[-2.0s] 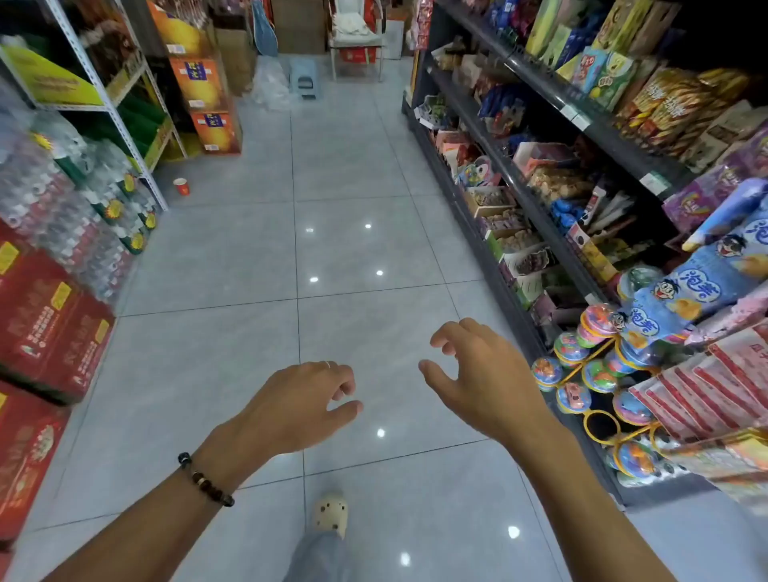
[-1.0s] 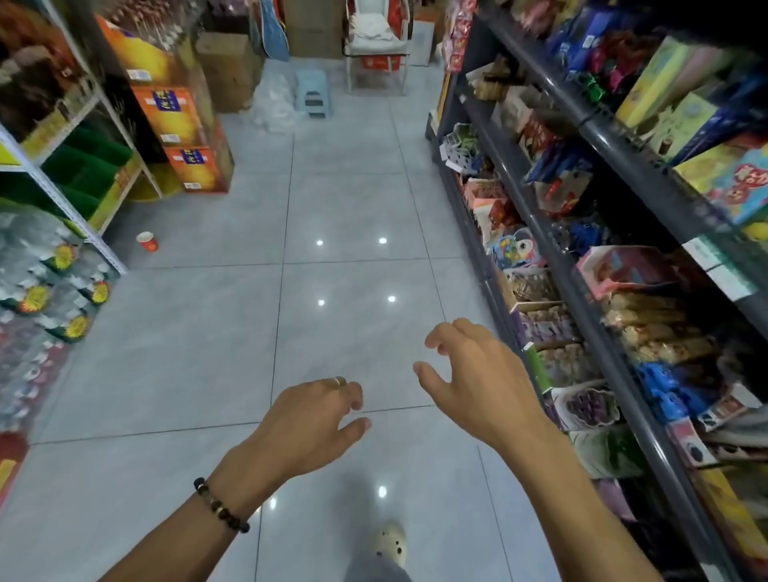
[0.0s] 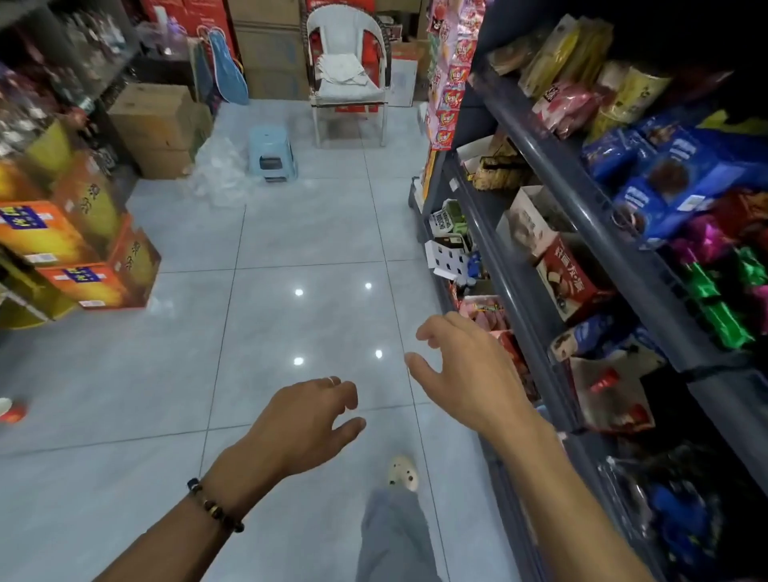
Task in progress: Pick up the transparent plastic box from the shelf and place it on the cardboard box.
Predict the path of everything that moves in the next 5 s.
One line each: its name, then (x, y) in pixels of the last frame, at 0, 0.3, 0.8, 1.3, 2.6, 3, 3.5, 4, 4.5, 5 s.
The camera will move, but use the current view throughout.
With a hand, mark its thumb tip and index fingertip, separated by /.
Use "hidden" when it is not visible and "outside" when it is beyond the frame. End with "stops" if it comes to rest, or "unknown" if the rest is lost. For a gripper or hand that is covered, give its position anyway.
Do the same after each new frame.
transparent ribbed plastic box: (511, 234) (511, 234) (511, 234) (514, 234) (387, 100) (345, 52) (307, 14) outside outside (159, 41)
left hand: (369, 415)/(359, 399) (414, 273)/(404, 270) (438, 212)/(432, 214) (455, 236)/(449, 239) (356, 136)/(350, 143) (335, 81)/(330, 87) (305, 40)/(300, 45) (268, 14)/(263, 20) (215, 14)/(212, 19) (186, 50)/(183, 54)
right hand: (405, 350)/(415, 328) (446, 219)/(449, 212) (486, 208)/(493, 210) (504, 245)/(507, 248) (392, 106)/(395, 106) (359, 57)/(361, 56) (320, 19)/(323, 17) outside outside (176, 44)/(178, 44)

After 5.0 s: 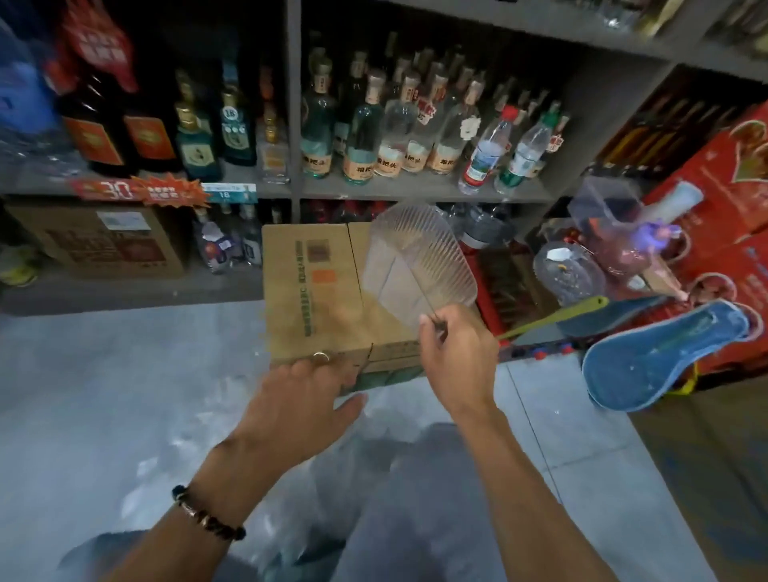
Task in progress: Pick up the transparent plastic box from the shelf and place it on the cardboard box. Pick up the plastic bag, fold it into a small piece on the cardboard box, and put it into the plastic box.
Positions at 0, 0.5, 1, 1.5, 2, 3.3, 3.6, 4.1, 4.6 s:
transparent ribbed plastic box: (416, 264) (410, 234) (405, 217) stops
thin translucent plastic bag: hidden hidden hidden hidden hidden (347, 327) (360, 351) (362, 349) (356, 323)
left hand: (370, 389)/(356, 374) (388, 355)/(377, 351) (389, 352)/(377, 347) (348, 432)/(334, 429) (287, 505)/(270, 503) (353, 387)/(336, 376) (326, 320)/(300, 316) (297, 312)/(299, 318) (336, 261)/(341, 269)
right hand: (428, 319)/(433, 330) (415, 258)/(415, 266) (416, 242)/(418, 242) (371, 333)/(377, 328) (262, 475)/(271, 430) (387, 308)/(383, 300) (382, 315)/(378, 317) (376, 293)/(381, 303) (376, 330)/(369, 314)

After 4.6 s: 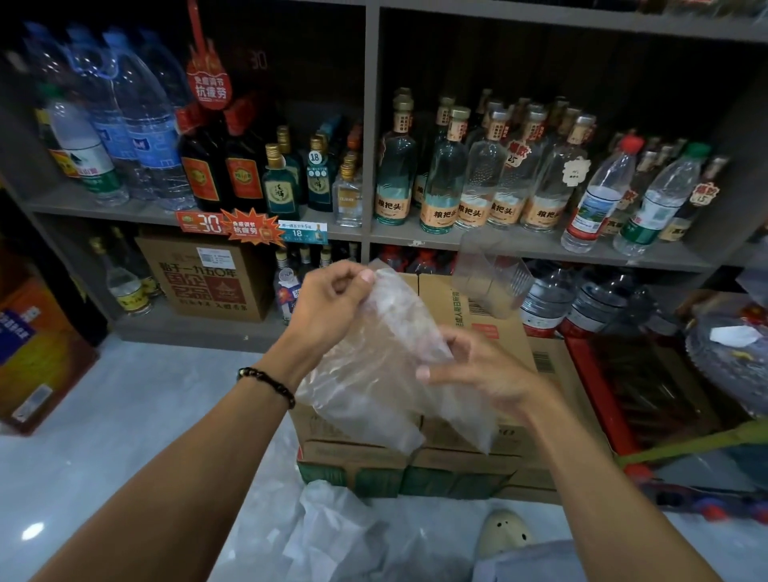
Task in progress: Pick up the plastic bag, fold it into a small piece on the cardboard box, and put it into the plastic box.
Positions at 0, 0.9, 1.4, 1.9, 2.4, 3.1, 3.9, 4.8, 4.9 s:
thin translucent plastic bag: (386, 362) (380, 358) (372, 352) (372, 343) (358, 357) (373, 353) (381, 353) (365, 362) (369, 362)
left hand: (371, 273)/(377, 285) (304, 319)/(302, 326) (378, 418)/(359, 366) (374, 398)/(362, 360) (365, 396)/(339, 350) (364, 401)/(357, 372) (372, 402)/(375, 383) (326, 435)/(320, 377) (321, 400)/(314, 381)
right hand: (411, 374)/(407, 352) (424, 292)/(427, 280) (431, 381)/(433, 332) (390, 378)/(386, 351) (359, 333)/(359, 307) (459, 362)/(461, 340) (465, 385)/(459, 333) (380, 345)/(384, 345) (378, 345)/(382, 342)

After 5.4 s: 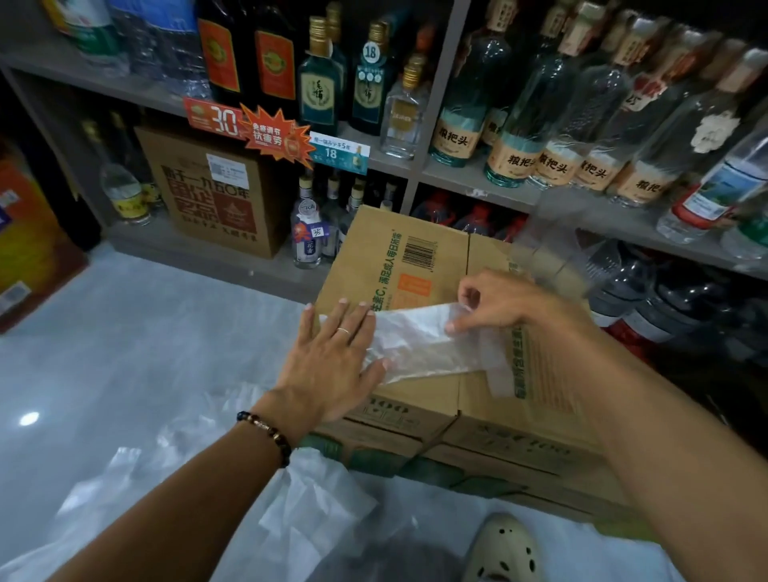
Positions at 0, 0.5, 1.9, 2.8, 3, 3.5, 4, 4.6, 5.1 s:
thin translucent plastic bag: (420, 342) (428, 341) (434, 333) (416, 328) (412, 329) (435, 327) (421, 340) (407, 330) (446, 335)
left hand: (387, 356)/(372, 306) (387, 358)/(370, 306) (381, 372)/(362, 361) (356, 348)/(351, 321) (360, 351)/(348, 316) (357, 352)/(347, 316) (356, 392)/(337, 345) (338, 386)/(324, 353) (417, 417)/(427, 342)
right hand: (446, 331)/(463, 313) (512, 292)/(513, 286) (465, 345)/(461, 352) (470, 313)/(473, 331) (482, 315)/(485, 328) (396, 360)/(402, 310) (442, 349)/(456, 299) (405, 355)/(395, 360) (460, 343)/(450, 353)

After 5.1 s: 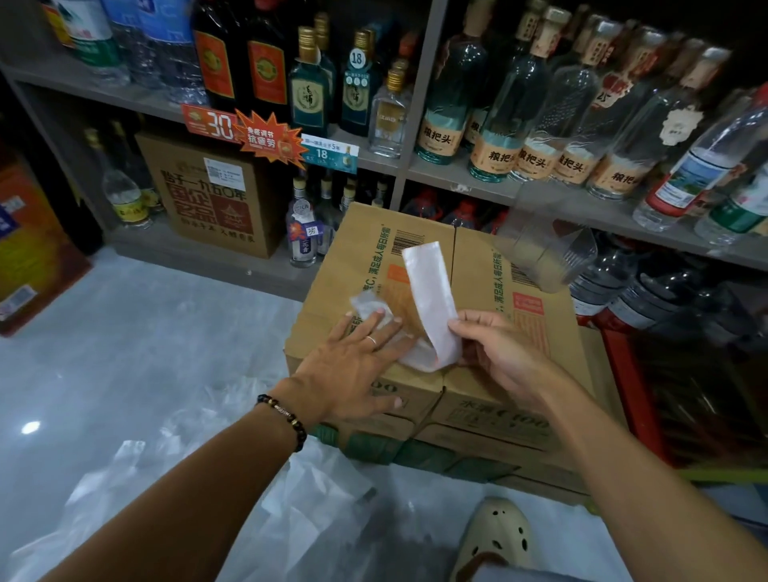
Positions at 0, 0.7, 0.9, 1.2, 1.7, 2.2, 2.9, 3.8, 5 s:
thin translucent plastic bag: (430, 318) (403, 337) (408, 339) (406, 336) (386, 327) (416, 340) (402, 343) (384, 334) (381, 352)
left hand: (404, 395)/(413, 326) (374, 370)/(353, 303) (397, 373)/(390, 312) (392, 367)/(374, 310) (456, 356)/(445, 316) (410, 360)/(400, 308) (396, 404)/(385, 358) (362, 350)/(346, 342) (377, 406)/(368, 349)
right hand: (443, 325)/(434, 334) (428, 326)/(428, 341) (425, 325)/(427, 340) (439, 309)/(439, 295) (431, 365)/(451, 322) (428, 369)/(453, 322) (441, 392)/(437, 385) (397, 321)/(391, 313) (381, 400)/(392, 321)

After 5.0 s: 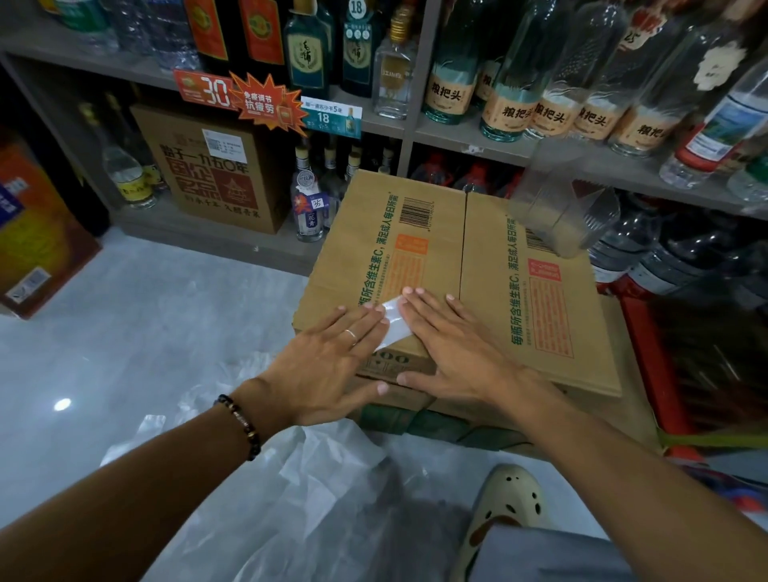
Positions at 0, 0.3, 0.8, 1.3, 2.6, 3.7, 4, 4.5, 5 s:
transparent ribbed plastic box: (564, 204) (564, 204) (564, 204) (564, 204) (574, 216) (668, 160) (621, 219) (539, 252) (536, 229)
thin translucent plastic bag: (391, 323) (381, 324) (367, 340) (486, 271) (647, 212) (674, 165) (624, 211) (560, 236) (536, 232)
left hand: (388, 376)/(378, 320) (353, 364)/(349, 347) (351, 341)/(341, 362) (467, 276)/(471, 271) (557, 228)/(557, 183) (654, 172)/(676, 66) (607, 213)/(630, 130) (532, 259)/(526, 201) (533, 223)/(548, 164)
right hand: (393, 371)/(402, 291) (397, 372)/(402, 292) (391, 359)/(392, 295) (505, 271)/(474, 276) (671, 222)/(683, 211) (748, 153)/(730, 154) (678, 216)/(664, 211) (597, 234)/(596, 231) (584, 267)/(562, 228)

